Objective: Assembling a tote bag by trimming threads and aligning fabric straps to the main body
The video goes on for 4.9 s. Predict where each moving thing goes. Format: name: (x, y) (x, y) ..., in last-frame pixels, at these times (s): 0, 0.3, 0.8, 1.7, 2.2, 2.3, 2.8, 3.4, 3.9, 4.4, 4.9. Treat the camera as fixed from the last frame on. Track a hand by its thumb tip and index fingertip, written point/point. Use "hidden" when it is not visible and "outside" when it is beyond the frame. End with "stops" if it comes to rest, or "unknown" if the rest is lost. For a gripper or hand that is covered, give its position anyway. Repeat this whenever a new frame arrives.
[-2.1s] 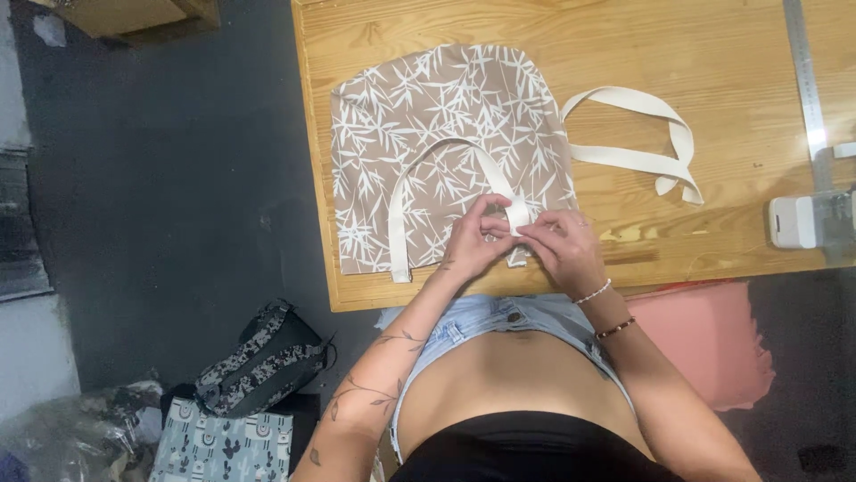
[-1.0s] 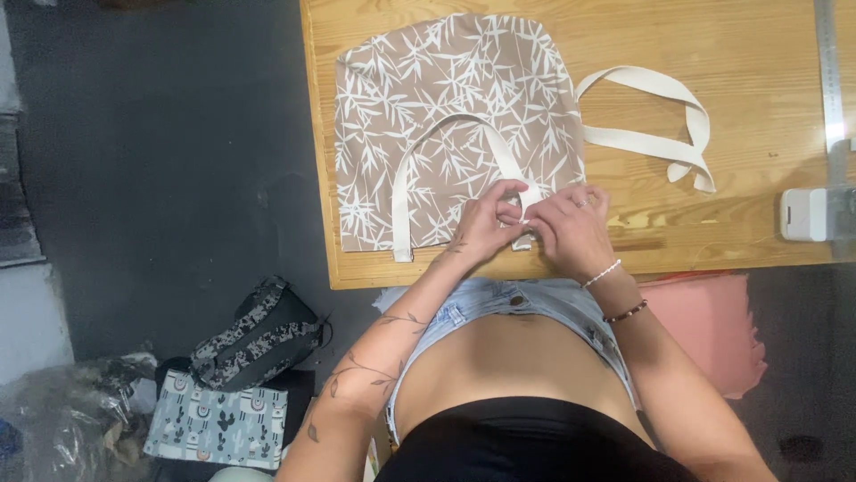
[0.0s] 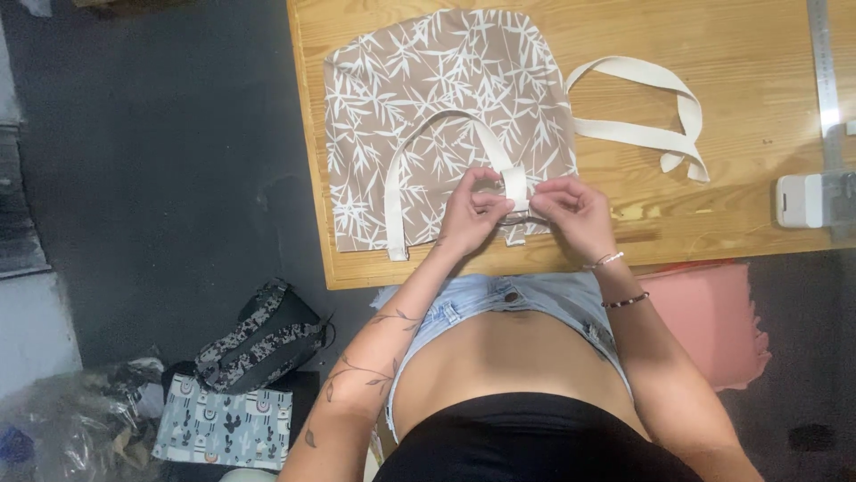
left hand: (510, 204)/(499, 175) (513, 209)/(500, 186) (527, 222)/(500, 184) (514, 207)/(502, 194) (517, 205)/(505, 191) (517, 204)/(505, 190) (517, 201)/(506, 189) (519, 206)/(509, 191) (518, 206)/(510, 192) (514, 203)/(508, 191) (507, 211)/(503, 198)
right hand: (528, 203)/(534, 186) (521, 207)/(525, 195) (522, 205)/(543, 189) (604, 205)/(613, 194) (606, 199)/(608, 200) (576, 197)/(576, 194) (532, 204)/(527, 201) (527, 209)/(523, 203) (524, 207)/(524, 201) (529, 195)/(538, 193) (526, 200)/(532, 199)

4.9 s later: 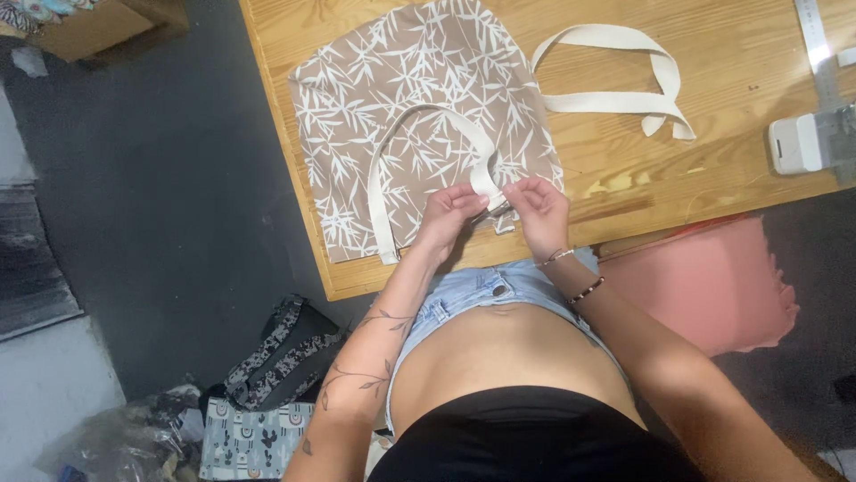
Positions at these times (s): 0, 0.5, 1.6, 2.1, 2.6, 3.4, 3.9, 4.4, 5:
left hand: (489, 201)/(484, 188) (499, 208)/(489, 190) (490, 210)/(486, 194) (491, 205)/(486, 190) (489, 206)/(488, 193) (498, 209)/(492, 191) (495, 204)/(481, 184) (383, 233)/(381, 222) (391, 267)/(374, 251)
right hand: (506, 187)/(513, 186) (507, 192)/(513, 191) (502, 187)/(508, 188) (503, 190)/(510, 194) (497, 194)/(504, 197) (498, 208)/(507, 184) (500, 207)/(503, 195) (547, 181)/(544, 173) (574, 175)/(581, 167)

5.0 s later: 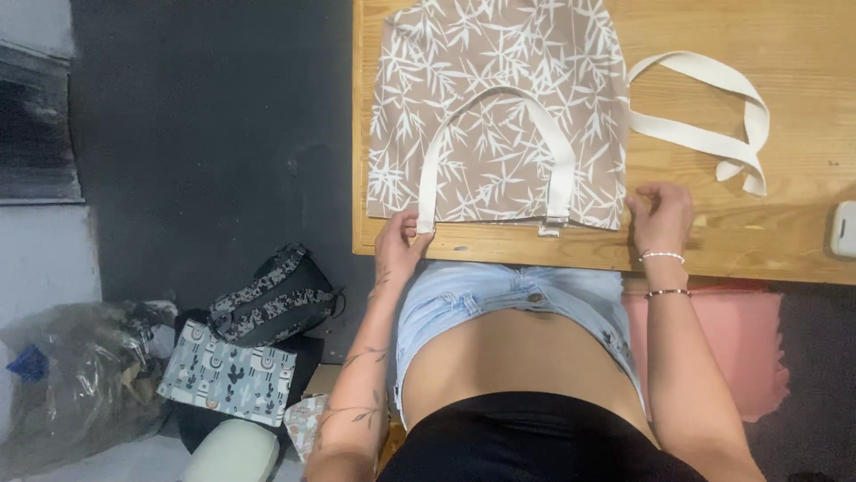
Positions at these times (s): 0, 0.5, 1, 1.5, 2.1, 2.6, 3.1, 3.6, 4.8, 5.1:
left hand: (430, 238)/(417, 217) (444, 221)/(436, 214) (451, 182)/(438, 171) (446, 184)/(436, 172) (440, 179)/(426, 168) (442, 181)/(428, 168) (441, 203)/(423, 167) (440, 200)/(421, 165) (440, 205)/(417, 164) (435, 189)/(416, 166)
right hand: (630, 198)/(641, 192) (634, 195)/(639, 197) (452, 203)/(453, 192) (455, 181)/(452, 171) (496, 171)/(495, 166) (440, 184)/(435, 175) (436, 189)/(433, 182) (441, 192)/(437, 184) (437, 195)/(441, 184) (437, 187)/(441, 168)

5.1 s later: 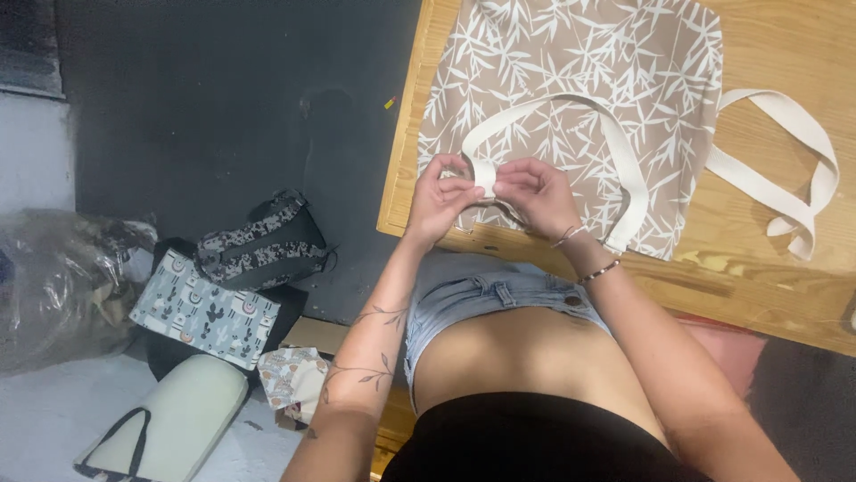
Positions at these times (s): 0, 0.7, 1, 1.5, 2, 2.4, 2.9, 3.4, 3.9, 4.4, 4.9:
left hand: (487, 193)/(470, 164) (492, 201)/(465, 176) (480, 193)/(448, 178) (482, 188)/(448, 177) (485, 188)/(451, 178) (486, 189)/(457, 180) (473, 192)/(456, 182) (473, 197)/(449, 186) (470, 196)/(449, 186) (471, 193)/(453, 184) (481, 207)/(458, 184)
right hand: (490, 192)/(497, 171) (491, 196)/(496, 182) (561, 178)/(573, 167) (501, 195)/(500, 188) (498, 194)/(496, 191) (495, 194)/(495, 194) (496, 195)/(492, 189) (492, 200)/(491, 189) (493, 204)/(490, 187) (484, 205)/(487, 180) (510, 186)/(505, 183)

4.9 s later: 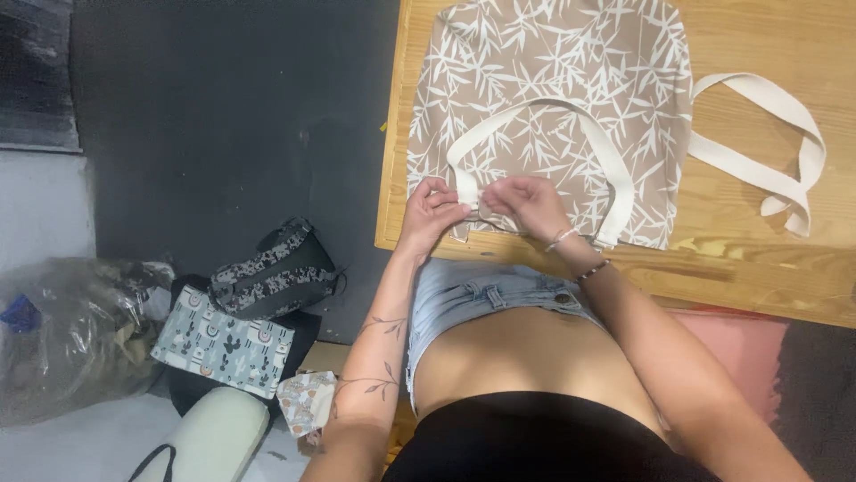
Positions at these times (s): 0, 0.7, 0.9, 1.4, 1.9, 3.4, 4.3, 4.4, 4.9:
tan leaf-print tote bag: (551, 118) (559, 119) (568, 126) (581, 136) (567, 151) (550, 112) stops
cream webbing handle strap: (551, 100) (570, 107) (586, 117) (580, 216) (549, 362) (577, 274) (484, 272) (513, 294) (546, 295)
left hand: (470, 213)/(446, 193) (497, 182)/(485, 167) (525, 154)/(516, 115) (403, 171)/(397, 172) (490, 346)/(473, 318) (464, 266)/(450, 255) (472, 254)/(457, 245) (472, 256)/(455, 246) (478, 288)/(472, 278)
right hand: (495, 189)/(491, 187) (627, 202)/(632, 196) (629, 191)/(653, 154) (765, 214)/(756, 203) (627, 314)/(633, 309) (580, 245)/(595, 240) (540, 285)/(542, 278) (527, 281)/(528, 273) (479, 257)/(487, 235)

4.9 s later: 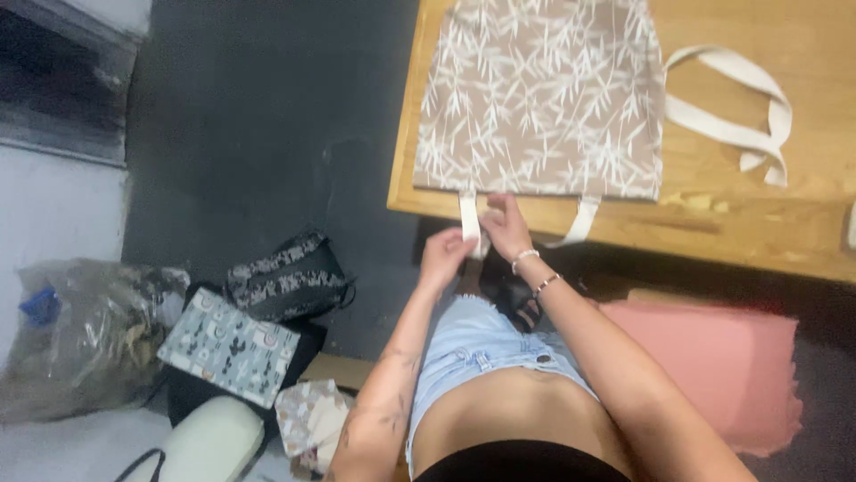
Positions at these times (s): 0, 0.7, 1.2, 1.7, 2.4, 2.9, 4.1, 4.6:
tan leaf-print tote bag: (540, 91) (548, 107) (550, 112) stops
cream webbing handle strap: (542, 246) (533, 117) (555, 87) (555, 89) (555, 91) (554, 93) (556, 100) (554, 103)
left hand: (478, 237)/(474, 232) (480, 156)/(481, 136) (481, 147)/(480, 133) (484, 149)/(480, 135) (478, 154)/(477, 129) (478, 143)/(475, 132) (481, 142)/(479, 136) (478, 149)/(474, 140)
right hand: (480, 214)/(488, 196) (500, 75)/(510, 44) (489, 140)/(492, 132) (484, 144)/(492, 130) (474, 147)/(487, 131) (481, 146)/(497, 131) (483, 146)/(490, 143) (530, 156)/(535, 147)

